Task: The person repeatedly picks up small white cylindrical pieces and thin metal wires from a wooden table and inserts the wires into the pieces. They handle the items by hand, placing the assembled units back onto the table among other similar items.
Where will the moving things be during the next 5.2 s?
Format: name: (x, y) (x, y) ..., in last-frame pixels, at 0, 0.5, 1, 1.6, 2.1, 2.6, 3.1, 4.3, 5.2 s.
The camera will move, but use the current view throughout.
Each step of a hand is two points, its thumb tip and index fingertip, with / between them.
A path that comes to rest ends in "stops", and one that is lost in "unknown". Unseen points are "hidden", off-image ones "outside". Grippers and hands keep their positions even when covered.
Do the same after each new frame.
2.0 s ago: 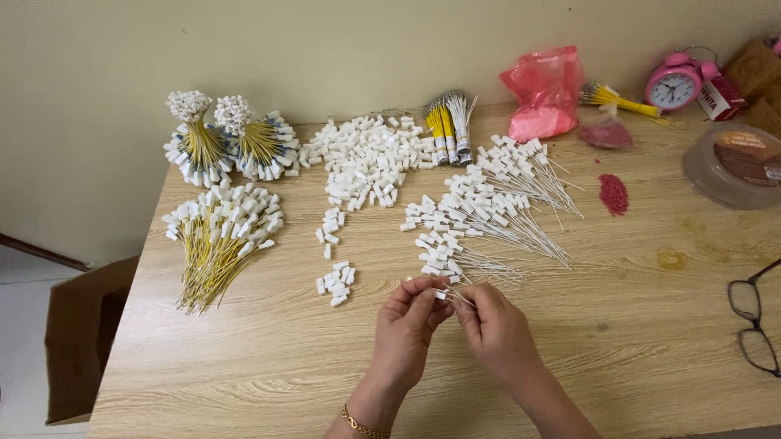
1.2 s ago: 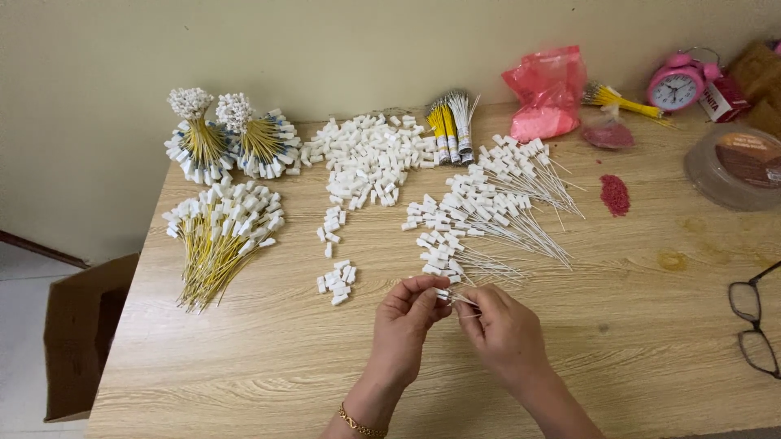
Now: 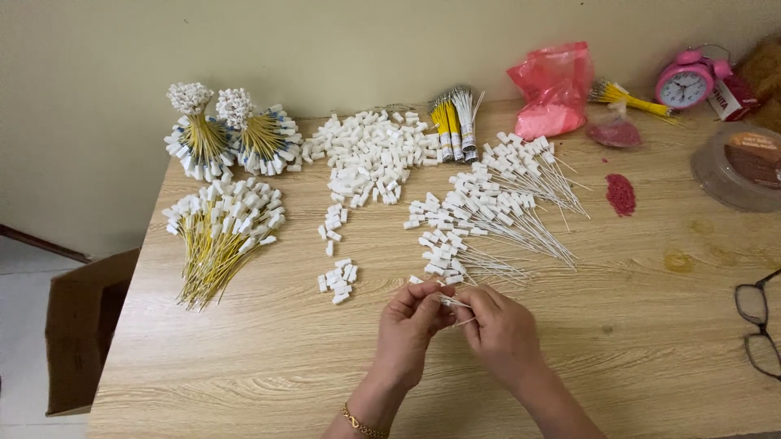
bunch of thin white wires: (463, 305) (469, 279) (468, 292) (471, 303) (480, 298) (479, 304) (474, 307) (467, 305) (464, 307)
small white cylindrical piece: (444, 300) (421, 293) (421, 293) hidden hidden hidden hidden hidden hidden
small white cylindrical piece: hidden hidden (356, 300) hidden hidden (433, 299) stops
left hand: (438, 296)/(440, 288) (351, 295)/(351, 285) (356, 305)/(358, 289) (448, 305)/(449, 298) (444, 303)/(444, 300) (442, 309)/(433, 292) (447, 315)/(441, 299) stops

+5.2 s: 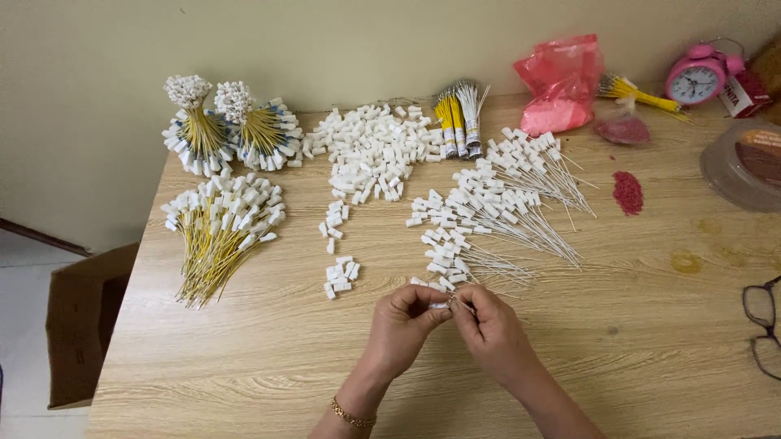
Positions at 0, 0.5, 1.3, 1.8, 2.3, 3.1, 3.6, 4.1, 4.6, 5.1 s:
bunch of thin white wires: (469, 307) (468, 310) (472, 311) (471, 315) (472, 320) (510, 274) (494, 293) (474, 292) (475, 299) (482, 301)
small white cylindrical piece: (438, 305) (439, 306) (440, 308) (442, 308) (441, 313) (430, 296) (424, 293) (424, 293) hidden hidden
left hand: (452, 312)/(447, 302) (452, 312)/(447, 304) (455, 314)/(450, 304) (455, 313)/(453, 304) (453, 319)/(449, 309) (438, 300)/(439, 294) (365, 268)/(358, 266) (402, 276)/(404, 260) (451, 300)/(454, 301) (453, 303)/(456, 305)
right hand: (454, 305)/(459, 311) (456, 307)/(457, 312) (460, 310)/(458, 310) (464, 315)/(464, 316) (462, 319)/(462, 319) (516, 280)/(510, 268) (478, 299)/(474, 289) (461, 300)/(457, 299) (465, 307)/(456, 302) (467, 307)/(464, 310)

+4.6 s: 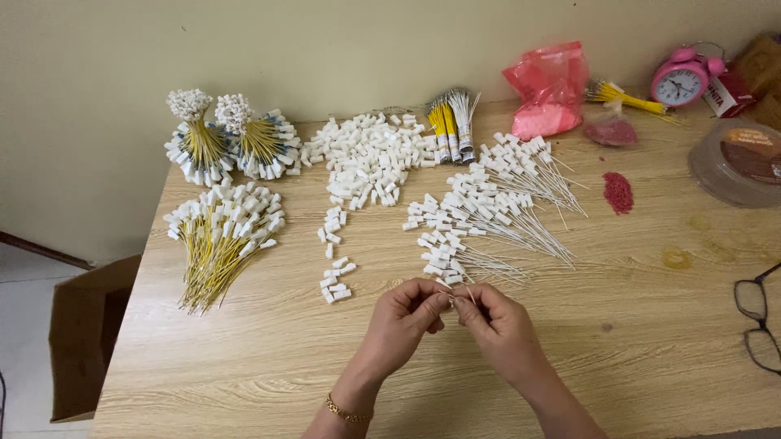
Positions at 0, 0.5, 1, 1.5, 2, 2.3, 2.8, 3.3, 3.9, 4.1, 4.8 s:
left hand: (446, 298)/(448, 299) (447, 300)/(450, 303) (449, 302)/(454, 301) (441, 303)/(445, 280) (433, 296)/(438, 286) (433, 296)/(441, 287) (434, 301)/(440, 295) stops
right hand: (459, 305)/(451, 300) (461, 305)/(458, 308) (458, 308)/(453, 299) (463, 301)/(459, 309) (462, 300)/(461, 313) (461, 302)/(462, 316) (459, 305)/(463, 319) (465, 302)/(469, 316) (456, 306)/(469, 323) (457, 308)/(466, 319) (458, 303)/(460, 317)

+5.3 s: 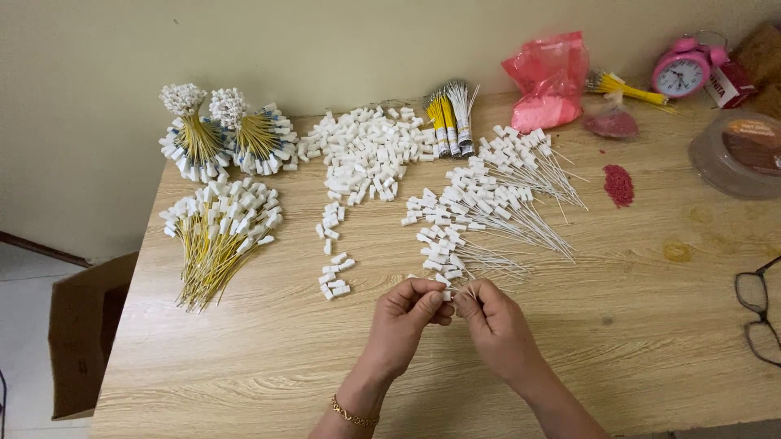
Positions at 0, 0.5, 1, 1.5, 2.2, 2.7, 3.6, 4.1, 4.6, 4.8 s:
bunch of thin white wires: (470, 294) (470, 295) (471, 298) (473, 295) (472, 290) (483, 301) (451, 300) (446, 314) (444, 321) (446, 323)
small white cylindrical piece: hidden hidden hidden hidden hidden hidden (327, 298) (414, 297) (416, 303) (418, 305)
left hand: (439, 296)/(443, 291) (438, 297)/(443, 290) (448, 292)/(452, 286) (444, 295)/(449, 291) (445, 286)/(448, 283) (328, 285)/(319, 274) (333, 301)/(329, 282) (407, 298)/(407, 292) (407, 296)/(406, 299) (407, 298)/(408, 301)
right hand: (459, 295)/(463, 311) (460, 301)/(457, 308) (462, 303)/(459, 308) (463, 295)/(469, 309) (477, 293)/(462, 281) (488, 305)/(481, 311) (448, 307)/(446, 319) (439, 321)/(435, 322) (438, 325)/(439, 320) (439, 323)/(442, 321)

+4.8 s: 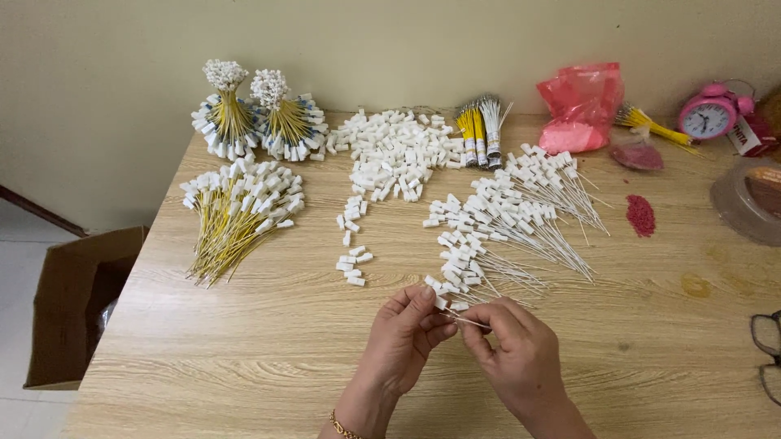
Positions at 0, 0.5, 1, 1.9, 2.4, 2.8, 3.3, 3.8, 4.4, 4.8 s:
bunch of thin white wires: (471, 322) (467, 325) (469, 323) (473, 326) (470, 326) (465, 322) (481, 290) (476, 304) (476, 311) (475, 319)
small white cylindrical piece: (441, 302) (439, 318) (444, 312) (449, 312) (442, 317) (440, 308) hidden hidden hidden hidden
small white cylindrical piece: hidden hidden hidden hidden hidden hidden hidden hidden (422, 304) (438, 309)
left hand: (430, 294)/(430, 298) (439, 296)/(436, 302) (438, 299)/(434, 295) (442, 301)/(438, 300) (451, 307)/(444, 304) (451, 309)/(443, 307) (369, 288)/(364, 269) (366, 284)/(364, 284) (415, 304)/(423, 297) (424, 298)/(439, 300)
right hand: (464, 321)/(467, 319) (462, 322)/(464, 323) (465, 326)/(468, 323) (473, 327)/(472, 326) (468, 327)/(472, 326) (463, 324)/(468, 326) (483, 300)/(480, 287) (476, 313)/(466, 299) (471, 316)/(467, 314) (469, 320)/(469, 324)

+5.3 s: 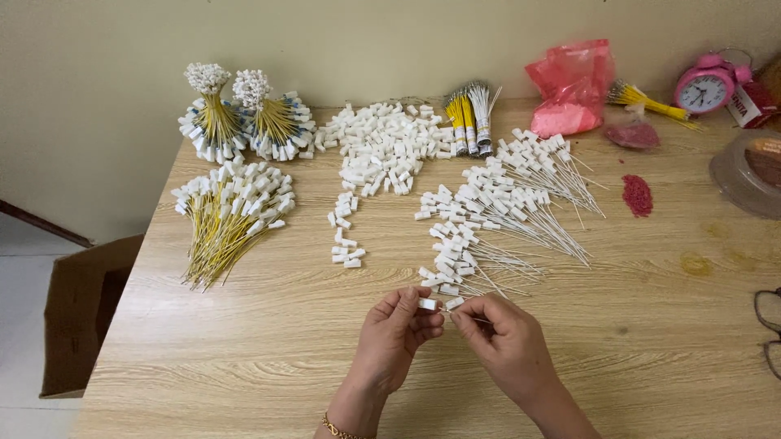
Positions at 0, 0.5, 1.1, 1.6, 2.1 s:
small white cylindrical piece: (427, 304) (438, 310) (445, 309) (433, 297) hidden
left hand: (413, 292)/(427, 294) (426, 298)/(438, 298) (439, 297)/(440, 308) (420, 293)/(413, 277) (424, 319)/(417, 291)
right hand: (457, 318)/(458, 319) (459, 320)/(457, 319) (462, 317)/(464, 319) (446, 303)/(452, 265) (447, 264)/(450, 236)

